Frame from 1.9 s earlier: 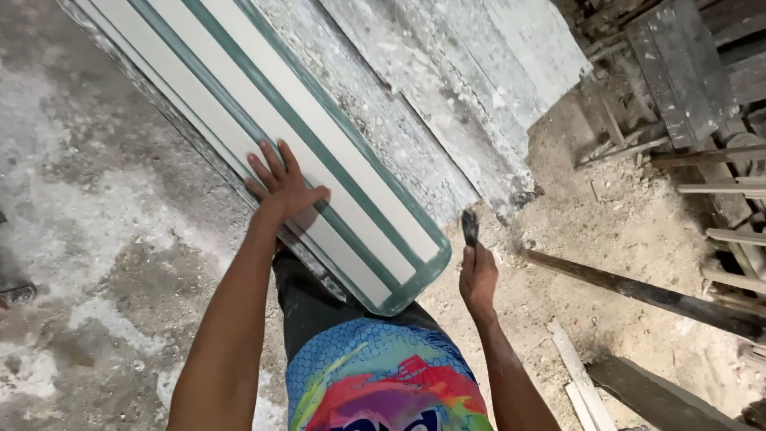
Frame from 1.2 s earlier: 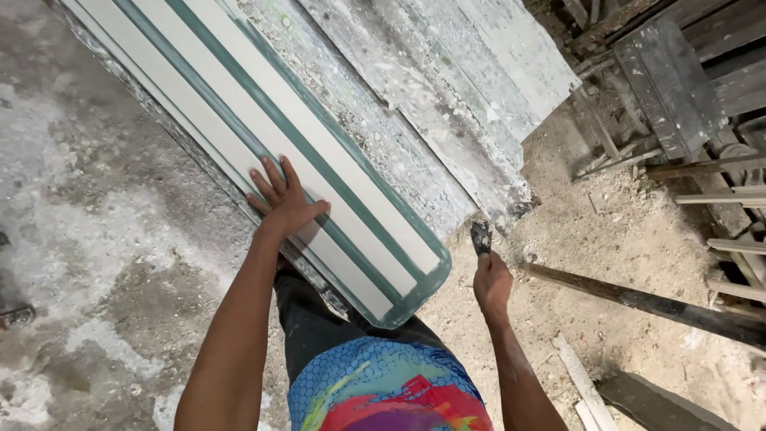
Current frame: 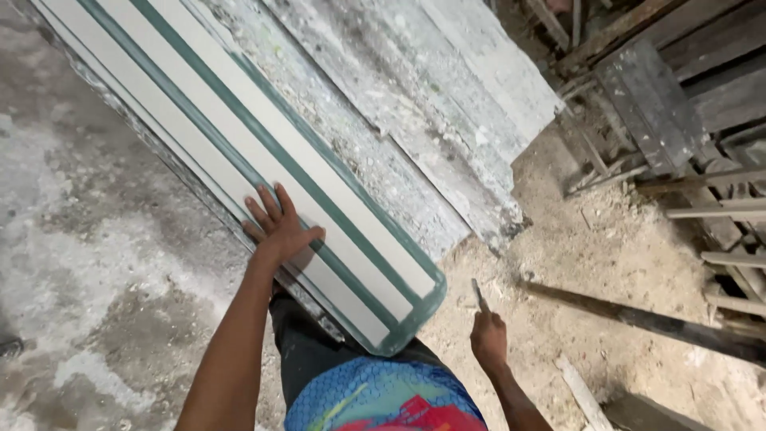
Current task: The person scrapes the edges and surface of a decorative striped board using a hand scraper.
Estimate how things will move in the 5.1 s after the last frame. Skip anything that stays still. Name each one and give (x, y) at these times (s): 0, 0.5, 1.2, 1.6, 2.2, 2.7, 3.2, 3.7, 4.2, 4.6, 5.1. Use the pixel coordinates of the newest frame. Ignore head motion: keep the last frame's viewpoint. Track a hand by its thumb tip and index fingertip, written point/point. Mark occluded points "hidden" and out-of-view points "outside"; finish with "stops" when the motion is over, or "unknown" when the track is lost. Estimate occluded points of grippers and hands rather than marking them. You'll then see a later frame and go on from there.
dark metal hand scraper: (481, 299) (478, 262) (449, 243) (472, 268) (484, 311) (465, 248) (490, 300) (368, 343) (344, 319) (320, 292) (302, 280)
left hand: (328, 233)/(278, 186) (328, 233)/(276, 184) (327, 231)/(276, 182) (326, 230)/(276, 182) (327, 233)/(278, 189) (326, 232)/(275, 183) (324, 232)/(274, 182) (299, 244)/(280, 217) (289, 248)/(284, 225) (286, 250)/(289, 229) (286, 246)/(294, 227)
right hand: (474, 302)/(476, 282) (471, 281)/(472, 275) (463, 252)/(454, 262) (471, 289)/(466, 281) (478, 322)/(480, 299) (468, 271)/(469, 263) (482, 313)/(487, 308) (391, 373)/(372, 345) (364, 353)/(348, 322) (338, 327)/(325, 300) (319, 313)/(308, 287)

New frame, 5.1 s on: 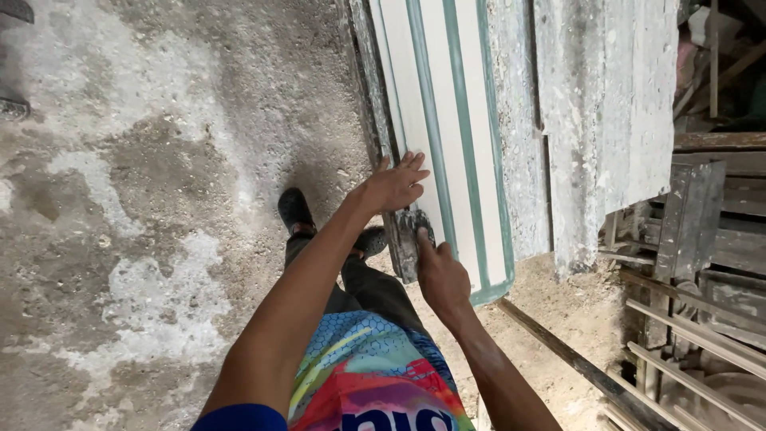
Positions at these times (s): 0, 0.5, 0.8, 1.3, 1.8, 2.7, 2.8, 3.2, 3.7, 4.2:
dark metal hand scraper: (421, 227) (422, 209) (428, 255) (423, 228) (422, 204) (429, 240) (422, 213) (421, 206) (409, 186) (408, 142)
left hand: (418, 189)/(425, 174) (417, 185)/(425, 172) (416, 181)/(425, 170) (410, 148)/(412, 126) (404, 143)/(404, 115) (402, 141)/(402, 111) (401, 142)/(402, 112) (403, 144)/(403, 113) (401, 142)/(403, 111) (385, 116)/(383, 93)
right hand: (423, 264)/(424, 237) (420, 236)/(421, 213) (424, 276)/(424, 251) (418, 249)/(420, 226) (417, 223)/(418, 202) (426, 259)/(426, 236) (423, 240)/(424, 217) (419, 227)/(419, 206) (406, 209)/(407, 188) (404, 158)/(404, 148)

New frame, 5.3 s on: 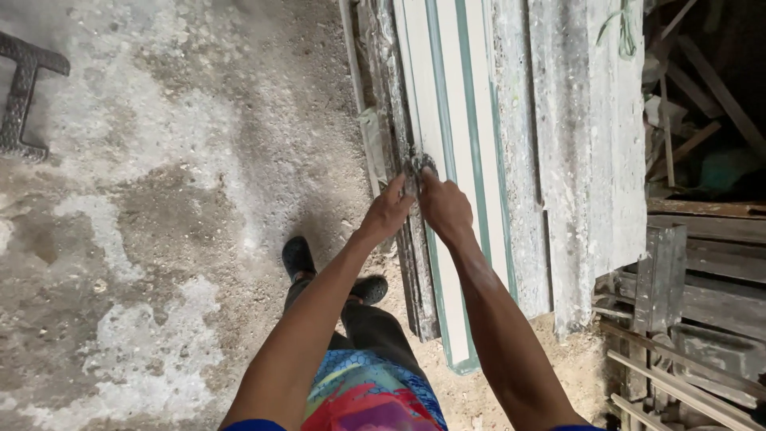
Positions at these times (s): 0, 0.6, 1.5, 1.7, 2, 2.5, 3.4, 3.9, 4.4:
dark metal hand scraper: (425, 170) (434, 179) (423, 102) (429, 157) (418, 67) (411, 61) (411, 39) (406, 26) (405, 2)
left hand: (413, 193)/(403, 172) (409, 190)/(398, 169) (410, 79)/(410, 44) (406, 74)/(413, 40) (404, 68)/(412, 40) (403, 49)/(411, 21) (393, 16)/outside outside outside
right hand: (426, 186)/(426, 183) (430, 191)/(429, 191) (425, 128)/(424, 110) (428, 170)/(427, 150) (418, 95)/(416, 82) (414, 88)/(410, 70) (408, 51)/(408, 45) (404, 43)/(405, 31) (401, 11)/(401, 15)

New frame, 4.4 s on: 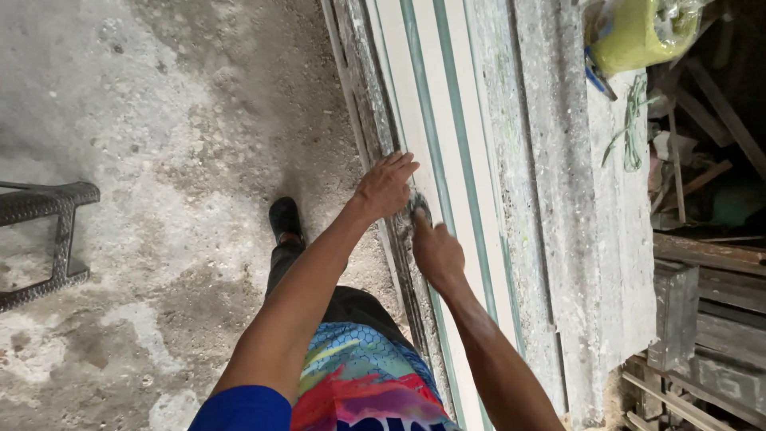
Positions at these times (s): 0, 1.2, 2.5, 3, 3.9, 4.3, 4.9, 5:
dark metal hand scraper: (420, 210) (410, 186) (394, 97) (399, 103) (381, 33) outside outside (378, 5)
left hand: (404, 180)/(413, 159) (389, 145)/(399, 124) (374, 129)/(376, 86) (379, 130)/(359, 83) outside outside outside outside
right hand: (418, 224)/(416, 215) (410, 205)/(408, 194) (395, 115)/(394, 116) (394, 112)/(396, 112) (381, 49)/(381, 40) (373, 2)/outside outside (377, 14)/(378, 4)

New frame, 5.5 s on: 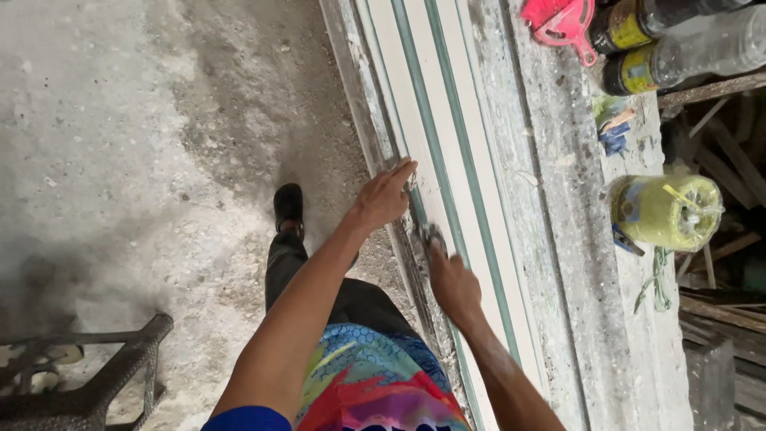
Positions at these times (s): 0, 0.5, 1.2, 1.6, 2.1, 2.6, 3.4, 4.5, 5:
dark metal hand scraper: (433, 239) (413, 166) (418, 200) (400, 142) (389, 85) (386, 66) (394, 123) (379, 68) (366, 9)
left hand: (400, 192)/(411, 160) (387, 142)/(399, 106) (369, 131)/(395, 113) (379, 115)/(396, 97) (361, 81)/(380, 51) (354, 74)/(382, 54) (357, 79)/(383, 58) outside outside
right hand: (434, 259)/(432, 237) (412, 185)/(412, 175) (416, 215)/(419, 195) (404, 167)/(405, 152) (392, 106)/(395, 97) (390, 86)/(391, 86) (391, 130)/(394, 120) (379, 85)/(380, 64) (371, 34)/(372, 11)

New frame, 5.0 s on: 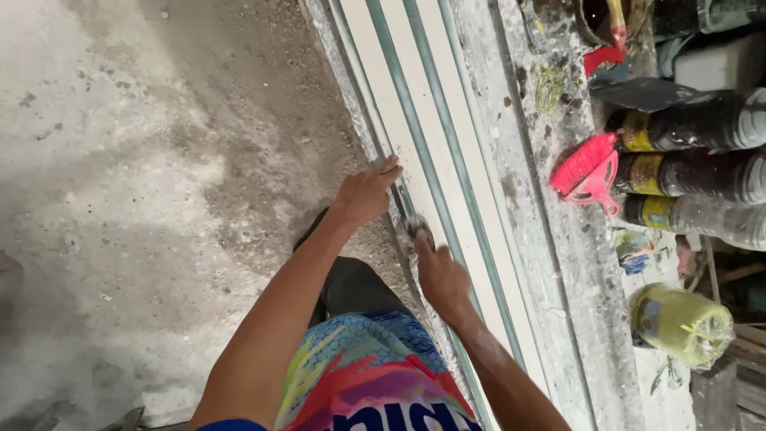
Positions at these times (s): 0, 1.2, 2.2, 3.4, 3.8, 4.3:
dark metal hand scraper: (419, 232) (412, 224) (388, 146) (379, 133) (354, 55) (339, 47)
left hand: (379, 194)/(398, 166) (370, 151)/(383, 121) (358, 114)/(370, 81) (331, 74)/(347, 40) (332, 72)/(349, 45) (331, 46)/(340, 18)
right hand: (426, 260)/(423, 233) (416, 239)/(414, 216) (393, 170)/(393, 151) (379, 148)/(379, 129) (361, 86)/(362, 69) (340, 66)/(342, 50)

